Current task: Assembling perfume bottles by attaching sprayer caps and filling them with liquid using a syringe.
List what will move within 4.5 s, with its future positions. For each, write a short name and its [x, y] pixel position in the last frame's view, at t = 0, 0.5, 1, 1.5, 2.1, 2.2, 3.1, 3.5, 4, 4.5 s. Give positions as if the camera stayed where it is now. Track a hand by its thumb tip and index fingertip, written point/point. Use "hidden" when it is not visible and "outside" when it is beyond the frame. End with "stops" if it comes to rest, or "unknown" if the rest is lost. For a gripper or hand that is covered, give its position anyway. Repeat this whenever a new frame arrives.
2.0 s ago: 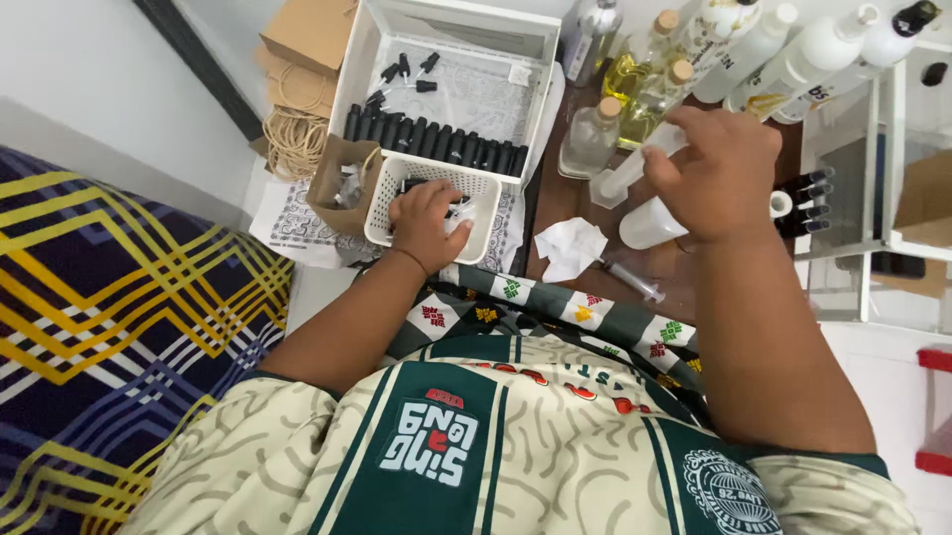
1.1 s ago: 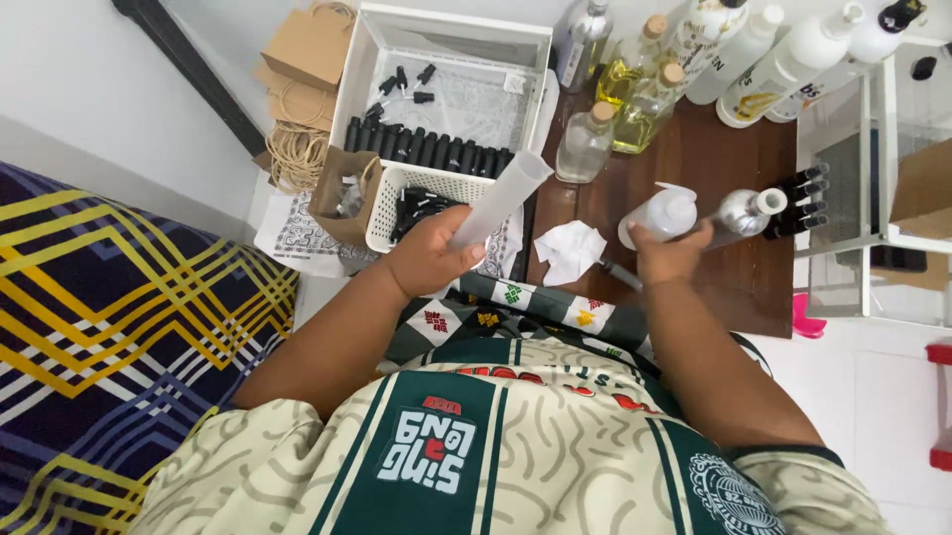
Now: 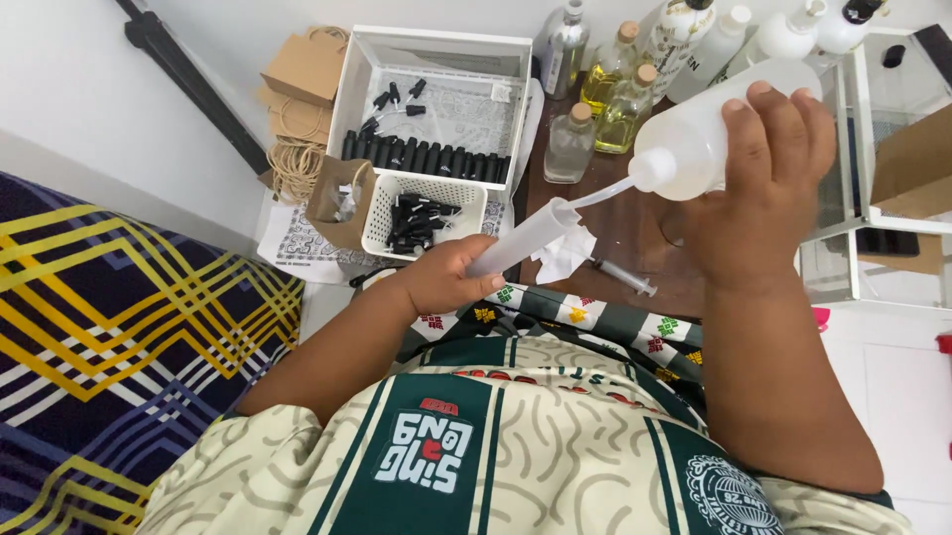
translucent plastic graduated cylinder: [519, 242] [513, 251] [515, 254] [516, 255] [517, 255] [517, 255] [519, 257] [519, 257] [490, 214] [424, 172]
white squeeze bottle with bent spout: [721, 134] [741, 130] [761, 128] [760, 133] [783, 129] [784, 129] [753, 142] [719, 155] [648, 193] [659, 214]
left hand: [498, 281]/[507, 253] [495, 286]/[506, 253] [495, 289]/[505, 261] [495, 289]/[504, 259] [496, 290]/[505, 261] [496, 291]/[504, 262] [497, 294]/[507, 268] [497, 294]/[508, 268] [480, 239]/[500, 230] [453, 202]/[449, 169]
right hand: [687, 169]/[731, 111] [750, 176]/[742, 123] [753, 140]/[769, 118] [757, 145]/[765, 125] [746, 154]/[796, 127] [763, 148]/[791, 133] [745, 159]/[756, 137] [725, 165]/[720, 143] [625, 215]/[661, 175] [640, 229]/[674, 212]

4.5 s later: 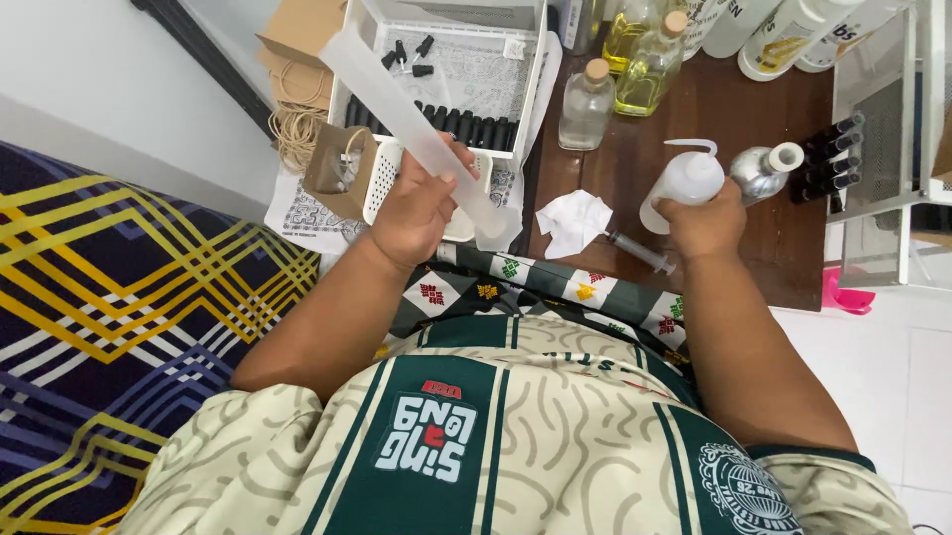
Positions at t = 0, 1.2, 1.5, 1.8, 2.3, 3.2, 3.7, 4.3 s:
translucent plastic graduated cylinder: [421, 144] [552, 246] [575, 241] [656, 196] [688, 205] [698, 210] stops
white squeeze bottle with bent spout: [683, 189] [664, 167] stops
left hand: [452, 177]/[448, 141] [549, 269]/[559, 246] [552, 276]/[565, 226] [467, 225]/[460, 202] [426, 209]/[415, 209] [451, 207]/[446, 192] [452, 205]/[450, 202] [439, 181]/[437, 187]
right hand: [662, 205]/[702, 185] [628, 227]/[636, 168] [588, 252]/[585, 229] [666, 202]/[678, 179] [690, 203]/[720, 191] [701, 188]/[756, 177] [716, 183]/[762, 169] [724, 176]/[758, 166]

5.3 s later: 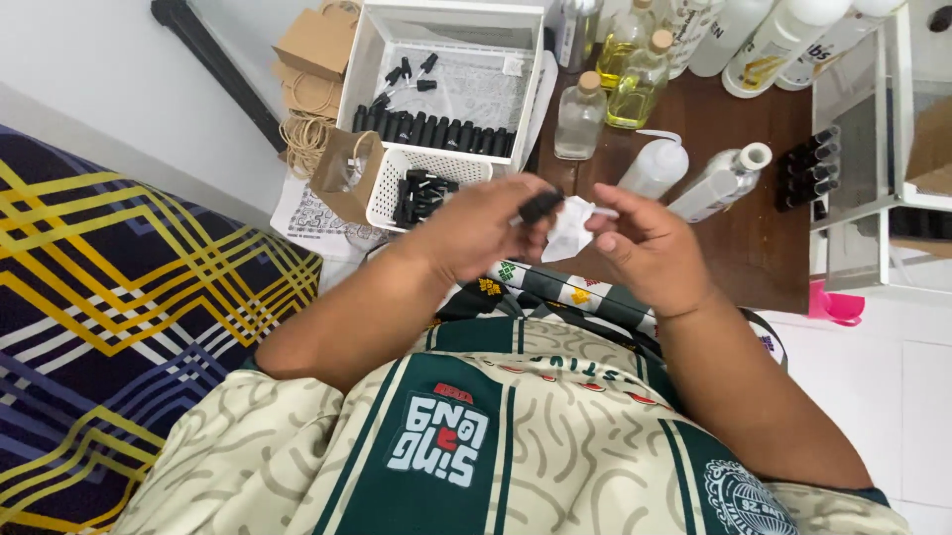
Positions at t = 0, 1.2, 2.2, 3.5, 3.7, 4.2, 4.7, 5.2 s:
black sprayer cap with dip tube: [541, 205] [545, 276] [546, 289] [614, 240] [607, 248] [588, 204] [564, 203] [563, 202]
black sprayer cap with white stem: hidden hidden hidden [476, 240] [432, 229] [418, 211] hidden hidden
left hand: [536, 184]/[561, 200] [534, 266]/[550, 251] [536, 276]/[549, 262] [498, 248]/[489, 225] [445, 235]/[435, 220] [419, 213]/[416, 204] [448, 157]/[445, 150] [472, 139]/[454, 142]
right hand: [596, 236]/[602, 189] [584, 305]/[588, 299] [583, 310]/[587, 315] [634, 259]/[633, 262] [625, 263]/[626, 264] [592, 233]/[594, 234] [581, 234]/[585, 229] [593, 247]/[604, 261]

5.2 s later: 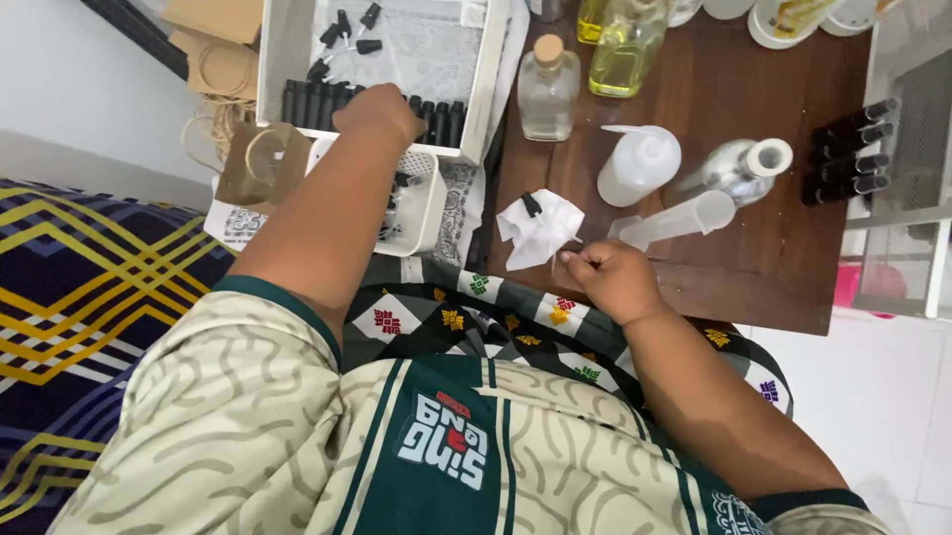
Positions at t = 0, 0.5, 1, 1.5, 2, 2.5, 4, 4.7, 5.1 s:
translucent plastic graduated cylinder: [672, 223] [672, 223] [672, 223] [764, 244] [620, 447] [564, 476] [542, 507] [529, 528] outside
small black perfume bottle: hidden [413, 91] [343, 186] [358, 345] [492, 461] [504, 492] [496, 472] stops
left hand: [423, 126]/[401, 130] [418, 101]/[400, 102] [323, 163]/[363, 155] [343, 363]/[390, 302] [487, 466]/[522, 419] [491, 516]/[532, 472] [482, 491]/[511, 444] stops
right hand: [567, 256]/[580, 272] [569, 257]/[580, 274] [671, 246]/[778, 228] [779, 224]/[839, 196] [671, 496]/[646, 377] outside/[521, 458] outside/[490, 463] stops

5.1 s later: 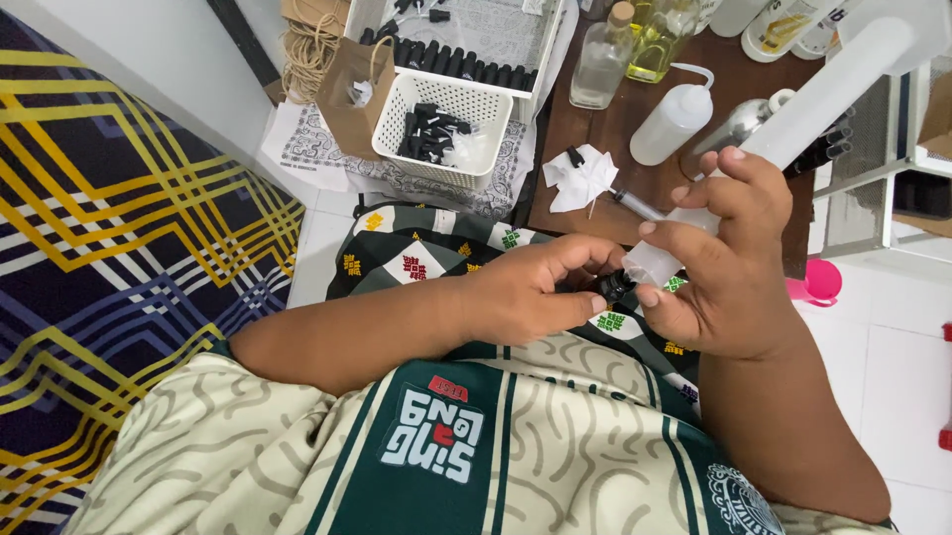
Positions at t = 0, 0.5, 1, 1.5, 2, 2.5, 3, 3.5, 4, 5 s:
translucent plastic graduated cylinder: [769, 152] [782, 152] [795, 168] [743, 159] [721, 156] [717, 147] [732, 147] stops
black sprayer cap with dip tube: [576, 156] [576, 156] [576, 156] [576, 156] [576, 156] [576, 156] [576, 156] [576, 156] [583, 143] [834, 57]
small black perfume bottle: [610, 287] [606, 287] [598, 284] [582, 270] [565, 235] [549, 194] [549, 162] [551, 154] [548, 149] [592, 191]
left hand: [599, 303]/[626, 264] [599, 302]/[626, 271] [599, 303]/[624, 266] [585, 291]/[598, 261] [574, 256]/[578, 229] [563, 213]/[559, 177] [560, 183]/[557, 148] [565, 169]/[557, 141] [566, 163]/[554, 134] [602, 211]/[605, 180]
right hand: [647, 290]/[646, 232] [633, 303]/[639, 243] [639, 315]/[624, 265] [779, 168]/[775, 140] [776, 155]/[758, 134] [771, 117]/[756, 110] [746, 90]/[768, 77] [567, 193]/[567, 181] [586, 168]/[584, 165] [756, 145]/[752, 94]

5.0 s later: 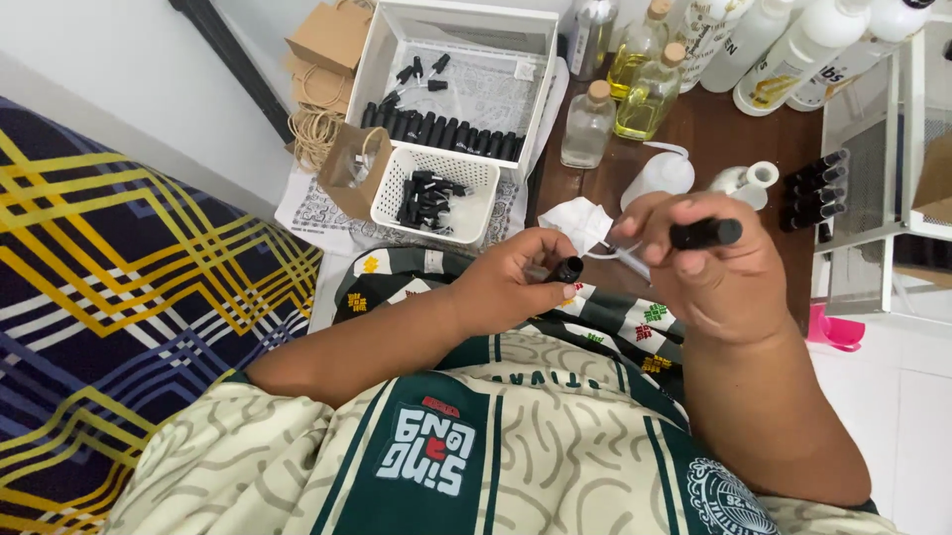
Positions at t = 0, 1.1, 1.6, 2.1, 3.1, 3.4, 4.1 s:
black sprayer cap with dip tube: [705, 233] [696, 386] [689, 416] [600, 360] [581, 338] [576, 341] [576, 326]
small black perfume bottle: [561, 272] [595, 351] [610, 361] [563, 333] [562, 328] [552, 334] [558, 323]
left hand: [571, 291]/[572, 262] [602, 373]/[610, 343] [615, 372]/[632, 330] [574, 337]/[593, 301] [568, 334]/[591, 315] [573, 336]/[584, 297] [564, 335]/[592, 304]
right hand: [685, 263]/[679, 216] [670, 358]/[651, 312] [657, 374]/[675, 337] [602, 346]/[601, 322] [571, 341]/[569, 311] [565, 338]/[575, 320] [570, 325]/[571, 308]

